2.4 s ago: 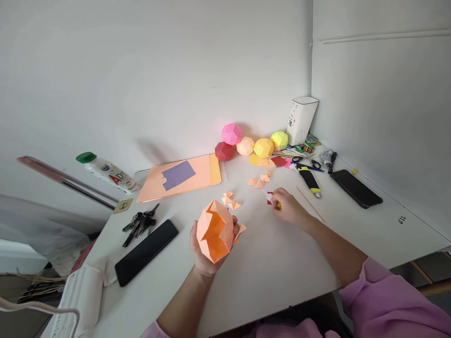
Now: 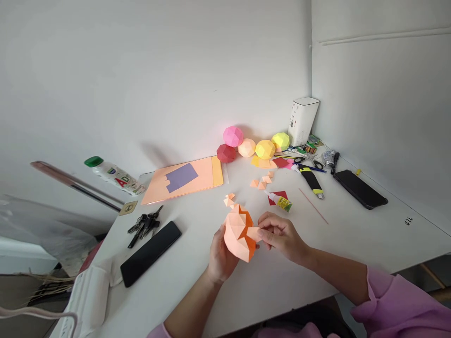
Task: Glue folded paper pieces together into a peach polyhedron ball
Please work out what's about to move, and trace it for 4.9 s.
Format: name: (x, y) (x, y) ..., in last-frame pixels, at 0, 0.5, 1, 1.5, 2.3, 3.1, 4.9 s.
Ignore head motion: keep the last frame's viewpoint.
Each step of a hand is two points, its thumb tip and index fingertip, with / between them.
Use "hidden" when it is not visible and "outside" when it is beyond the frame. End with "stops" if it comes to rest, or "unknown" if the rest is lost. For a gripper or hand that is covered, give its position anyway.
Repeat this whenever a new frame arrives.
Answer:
folded peach paper piece: (254, 234) (256, 233) (256, 232) (255, 234) (252, 239) (251, 239) (247, 240)
right hand: (258, 231)/(261, 237) (256, 226)/(260, 234) (255, 226)/(262, 235) (255, 228)/(261, 236) (254, 236)/(257, 243) (253, 235)/(253, 239) (252, 242)/(259, 247)

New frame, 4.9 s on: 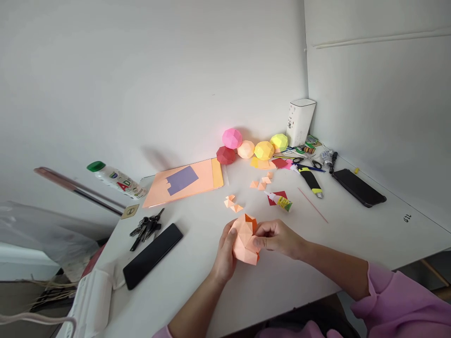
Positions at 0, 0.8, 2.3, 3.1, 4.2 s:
left hand: (234, 225)/(244, 221) (243, 230)/(244, 220) (242, 230)/(245, 218) (255, 245)/(244, 217) (255, 244)/(243, 217)
right hand: (252, 242)/(259, 246) (252, 244)/(259, 249) (253, 240)/(262, 247) (255, 228)/(262, 239) (252, 242)/(259, 243)

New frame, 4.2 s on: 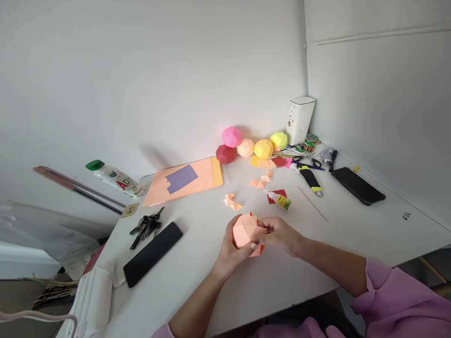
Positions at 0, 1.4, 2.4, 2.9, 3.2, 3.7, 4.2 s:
left hand: (254, 242)/(243, 216) (245, 231)/(244, 215) (248, 235)/(244, 220) (251, 240)/(241, 213) (253, 238)/(243, 215) (251, 237)/(242, 216) (230, 223)/(252, 217)
right hand: (251, 240)/(258, 241) (251, 240)/(267, 241) (253, 248)/(261, 246) (255, 231)/(269, 235) (254, 231)/(268, 235) (252, 233)/(265, 238) (252, 242)/(269, 246)

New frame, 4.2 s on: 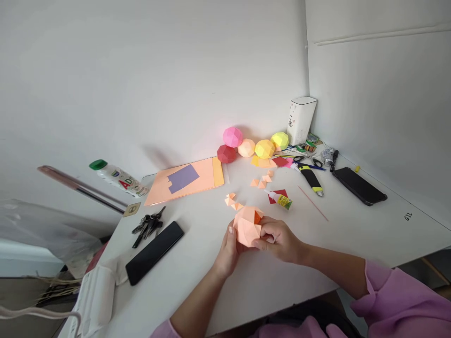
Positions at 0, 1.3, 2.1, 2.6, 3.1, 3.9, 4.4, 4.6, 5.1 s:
open peach paper polyhedron ball: (247, 227) (249, 228) (251, 233) (251, 230) (250, 232) (245, 230) (238, 227) (227, 221) (210, 212)
left hand: (231, 222)/(253, 217) (234, 218)/(258, 220) (235, 220)/(260, 222) (251, 238)/(246, 212) (239, 222)/(254, 219) (229, 217)/(256, 222) (224, 217)/(244, 217) (212, 214)/(229, 209) (194, 210)/(211, 201)
right hand: (253, 241)/(270, 246) (252, 250)/(250, 237) (254, 248)/(262, 245) (255, 230)/(254, 234) (257, 219)/(247, 232) (255, 237)/(256, 238) (256, 234)/(254, 236) (258, 220)/(256, 226) (242, 211)/(237, 207)

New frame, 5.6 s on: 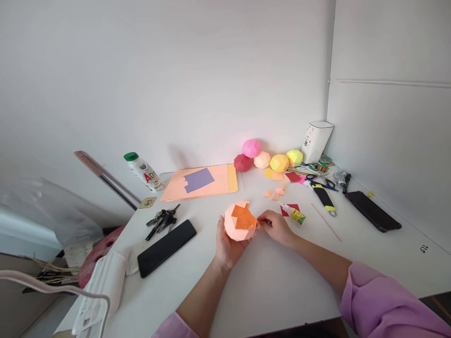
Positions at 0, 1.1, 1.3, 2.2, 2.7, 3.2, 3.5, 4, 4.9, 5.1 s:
open peach paper polyhedron ball: (240, 221) (246, 229) (251, 230) (257, 236) (248, 234) (251, 235) (252, 238) (252, 243) (245, 234) (245, 234)
folded peach paper piece: (258, 223) (271, 229) (275, 226) (271, 236) (275, 224) (272, 226) (272, 226) (270, 228) (266, 222) (266, 222)
left hand: (224, 213)/(244, 209) (232, 217)/(248, 214) (238, 218)/(255, 218) (246, 221)/(264, 224) (235, 220)/(254, 219) (237, 220)/(258, 221) (238, 221)/(260, 224) (238, 222)/(263, 229) (233, 220)/(253, 218) (233, 220)/(254, 218)
right hand: (260, 222)/(258, 224) (270, 228)/(273, 239) (275, 224)/(278, 236) (271, 237)/(273, 246) (274, 220)/(275, 232) (272, 224)/(273, 233) (272, 224)/(273, 233) (271, 227)/(267, 226) (291, 216)/(288, 210) (292, 218)/(288, 211)

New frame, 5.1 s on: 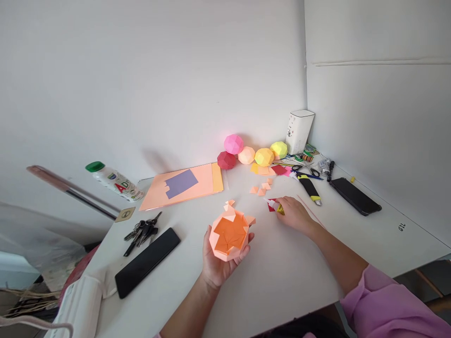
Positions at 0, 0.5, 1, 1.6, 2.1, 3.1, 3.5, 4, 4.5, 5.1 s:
small glue bottle with yellow label: (277, 207) (277, 195) (277, 206) (276, 217) (277, 219) (276, 223) (279, 220) (280, 225) stops
right hand: (279, 212)/(275, 204) (282, 195)/(277, 190) (273, 212)/(269, 203) (268, 226)/(268, 212) (267, 227)/(270, 214) (266, 232)/(270, 218) (270, 229)/(272, 215) (271, 235)/(273, 219) stops

